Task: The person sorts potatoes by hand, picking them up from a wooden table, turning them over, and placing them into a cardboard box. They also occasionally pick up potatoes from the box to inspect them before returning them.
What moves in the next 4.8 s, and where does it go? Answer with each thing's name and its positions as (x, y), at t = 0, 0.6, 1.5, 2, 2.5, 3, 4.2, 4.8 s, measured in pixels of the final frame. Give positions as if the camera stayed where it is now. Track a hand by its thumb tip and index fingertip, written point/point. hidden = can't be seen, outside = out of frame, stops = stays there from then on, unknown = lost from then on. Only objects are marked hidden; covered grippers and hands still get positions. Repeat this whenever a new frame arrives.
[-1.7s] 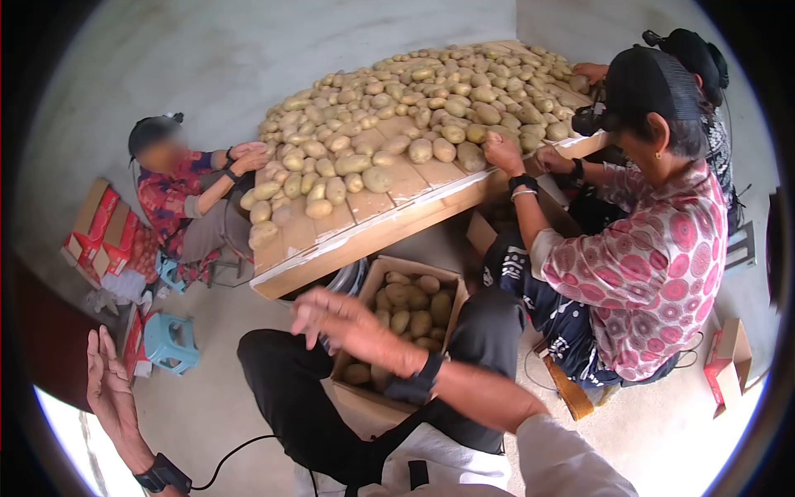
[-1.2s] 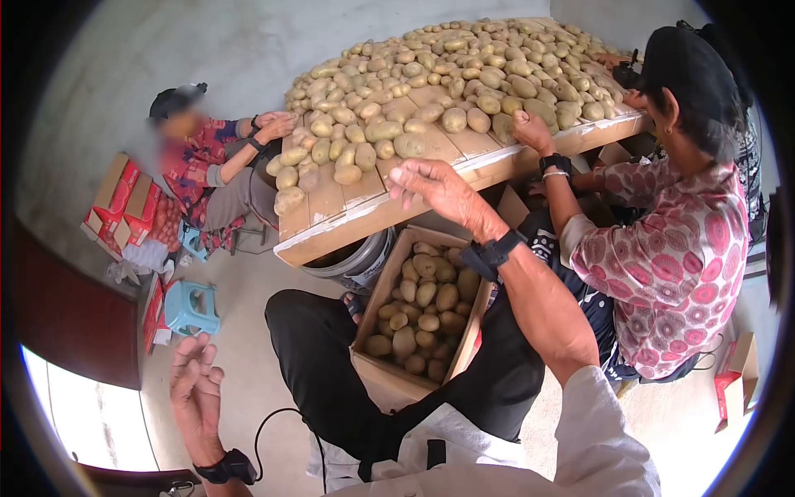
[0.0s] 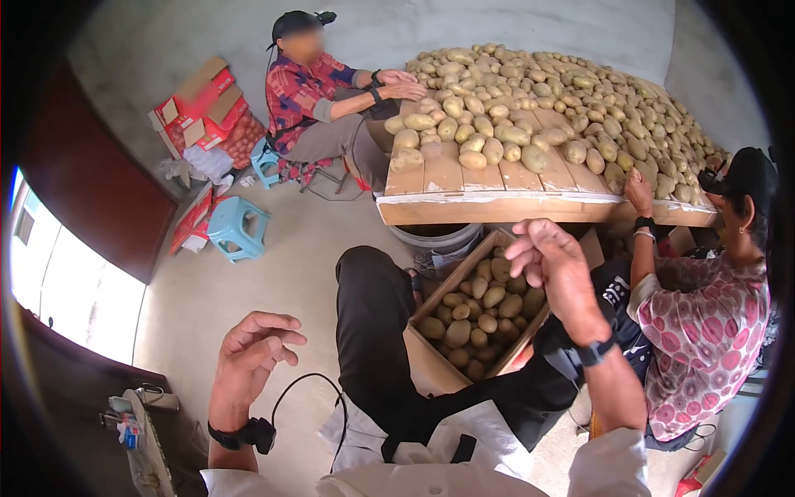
long yellow potato: hidden hidden hidden hidden hidden hidden (457, 238) (405, 179)
left hand: (277, 343)/(285, 324) (419, 271)/(429, 261) (333, 344)/(349, 330) (442, 206)/(458, 203) (465, 172)/(474, 172) (434, 167)/(442, 164) (388, 186)/(392, 185) (397, 181)/(399, 176)
right hand: (535, 224)/(517, 233) (520, 227)/(511, 238) (485, 238)/(481, 243) (494, 238)/(490, 243) (524, 233)/(520, 239) (517, 260)/(520, 252) (459, 224)/(450, 227) (429, 173)/(436, 175)

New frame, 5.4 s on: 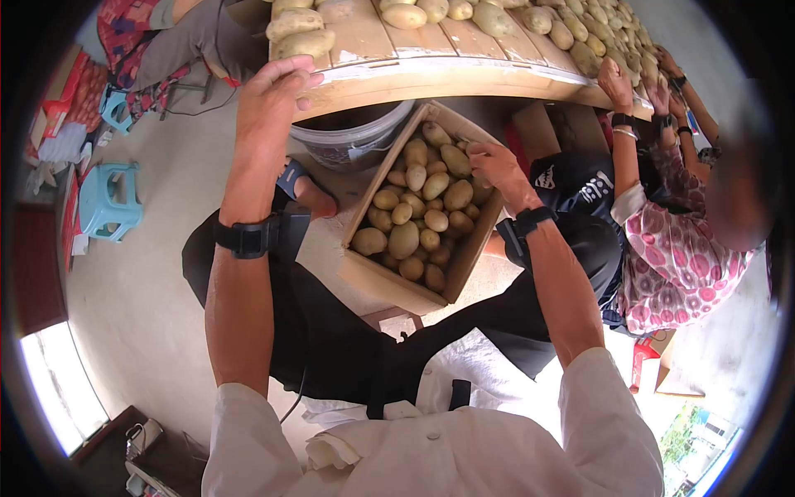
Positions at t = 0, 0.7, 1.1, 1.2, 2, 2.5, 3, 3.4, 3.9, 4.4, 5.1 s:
plump oval potato: hidden hidden (438, 181) (433, 167) (368, 14) stops
small oval yellow potato: hidden hidden hidden hidden hidden hidden hidden (416, 217) (386, 87) (383, 52) (376, 50)
left hand: (309, 70)/(311, 62) (378, 110)/(387, 107) (373, 121)/(379, 118) (370, 122)/(374, 120) (348, 115)/(351, 110) (425, 181)/(424, 174) (412, 229)/(408, 218) (422, 224)/(416, 208) (409, 99)/(401, 71) (389, 81)/(394, 68) (452, 243)/(459, 218)
right hand: (473, 158)/(469, 155) (441, 200)/(462, 182) (437, 180)/(448, 167) (438, 162)/(440, 154) (464, 114)/(454, 107) (509, 96)/(490, 90) (523, 117)/(502, 111) (542, 109)/(525, 101) (546, 113)/(530, 103) (551, 109)/(528, 98) (549, 97)/(526, 90)

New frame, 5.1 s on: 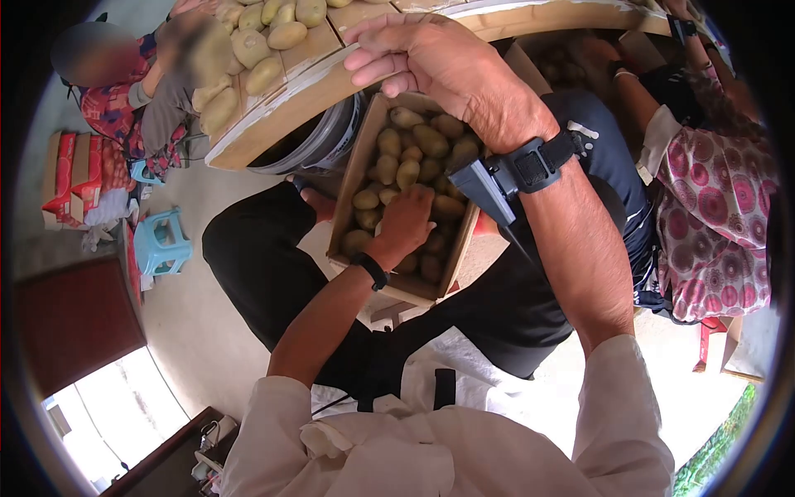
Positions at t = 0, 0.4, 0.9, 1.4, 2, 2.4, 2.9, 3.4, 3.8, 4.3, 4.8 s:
plump oval potato: (250, 47) (250, 47) (250, 47) (250, 47) (250, 47) (250, 47) (250, 47) (250, 47) (251, 46) (223, 52) (252, 57)
oblong tan potato: hidden hidden hidden (442, 177) (313, 34) stops
pale yellow potato: hidden hidden hidden hidden (317, 72) (307, 85) (213, 21) hidden hidden hidden hidden
left hand: (431, 225)/(431, 197) (442, 212)/(448, 199) (446, 219)/(452, 206) (446, 191)/(433, 168) (320, 31)/(298, 34) (296, 47)/(292, 53) (185, 13)/(196, 19) (238, 54)/(228, 54) (260, 44)/(232, 44) (224, 56)/(205, 47) (233, 63)/(228, 50)
right hand: (369, 35)/(352, 44) (353, 47)/(335, 56) (359, 47)/(344, 54) (365, 37)/(350, 42) (373, 29)/(356, 33) (361, 35)/(348, 40) (355, 41)/(343, 47) (353, 37)/(338, 44) (343, 47)/(331, 55) (334, 55)/(322, 63) (350, 46)/(337, 52)

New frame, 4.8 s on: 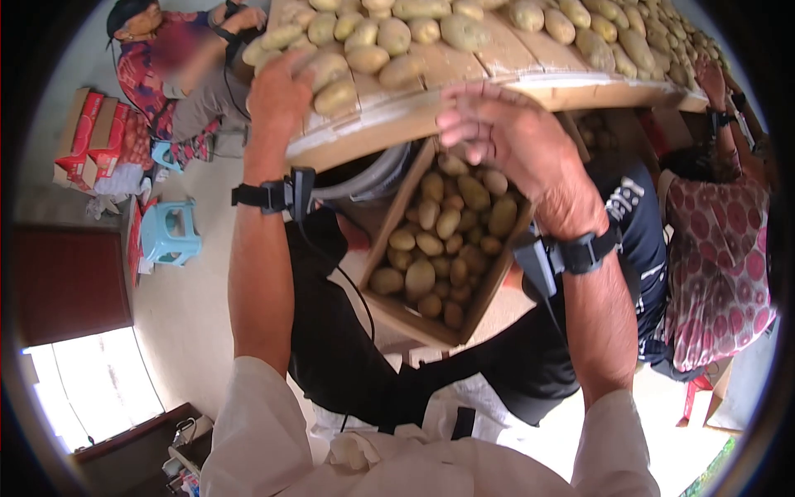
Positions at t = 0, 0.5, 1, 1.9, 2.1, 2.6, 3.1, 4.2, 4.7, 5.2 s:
oval yellow potato: hidden hidden hidden (418, 237) (373, 161) hidden hidden hidden hidden hidden
rounded yellow potato: hidden hidden hidden hidden hidden hidden hidden (426, 231) (489, 20) hidden
left hand: (312, 70)/(306, 54) (310, 58)/(309, 43) (285, 72)/(285, 56) (266, 95)/(271, 85) (265, 94)/(270, 84) (268, 84)/(275, 78) (274, 77)/(276, 72) (300, 90)/(303, 85) (329, 94)/(331, 89) (367, 99)/(370, 94)
right hand: (468, 103)/(446, 100) (440, 159)/(430, 155) (444, 223)/(446, 200) (408, 229)/(412, 218) (364, 161)/(369, 149) (376, 14)/(386, 2) (428, 105)/(432, 84) (423, 228)/(433, 224) (493, 19)/(500, 16) (520, 23)/(516, 16)

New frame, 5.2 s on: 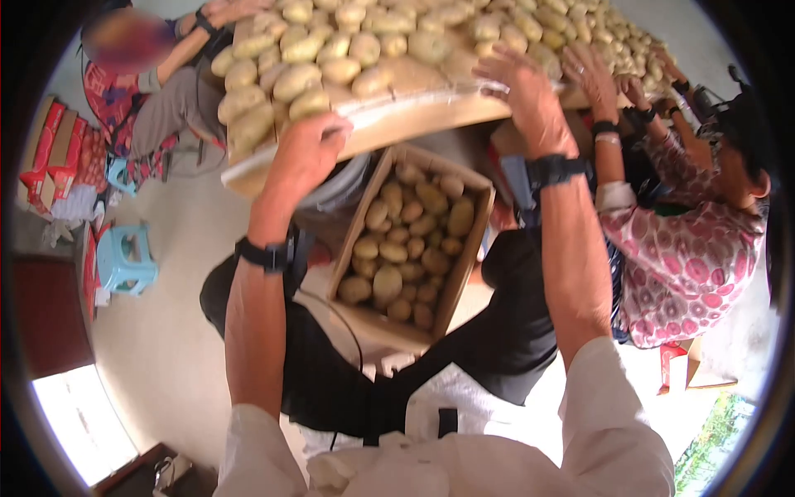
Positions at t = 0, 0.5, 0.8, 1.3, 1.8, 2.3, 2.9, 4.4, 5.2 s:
small greenish-yellow potato: hidden hidden hidden (419, 238) (433, 70) (412, 60) stops
large pale oval potato: (386, 285) (386, 285) (386, 285) (386, 285) (386, 285) (386, 285) (386, 275) (461, 10) (461, 10)
left hand: (344, 132)/(345, 127) (391, 234)/(391, 224) (394, 260)/(393, 240) (417, 246)/(418, 224) (423, 84)/(432, 58) (412, 94)/(416, 81) (396, 277)/(388, 260) (390, 188)/(390, 183) (389, 248)/(386, 240)
right hand: (498, 60)/(491, 49) (483, 56)/(477, 54) (473, 66)/(461, 60) (501, 65)/(486, 58) (507, 71)/(495, 64) (508, 49)/(498, 52) (488, 46)/(474, 43) (522, 73)/(510, 65) (527, 82)/(512, 86)

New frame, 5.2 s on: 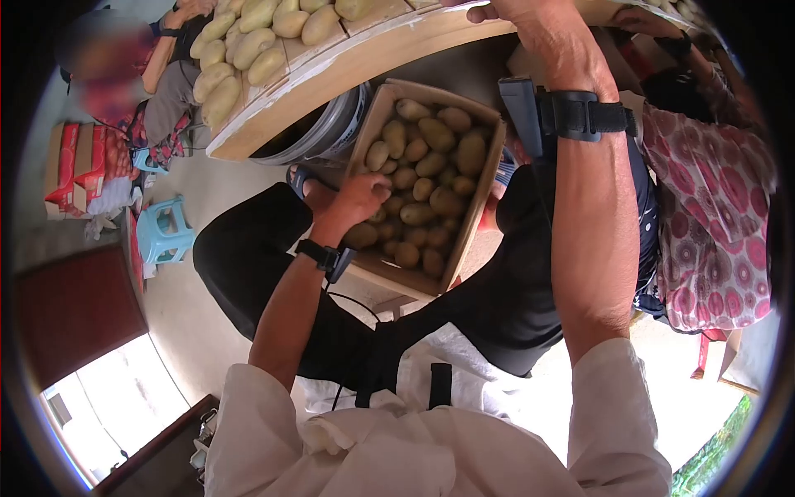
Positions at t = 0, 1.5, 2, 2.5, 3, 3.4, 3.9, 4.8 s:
large yellow potato: (361, 235) (415, 64) outside outside hidden hidden hidden hidden
left hand: (387, 190)/(385, 181) (374, 41)/(427, 57) outside outside outside outside outside (392, 24)/(405, 9)

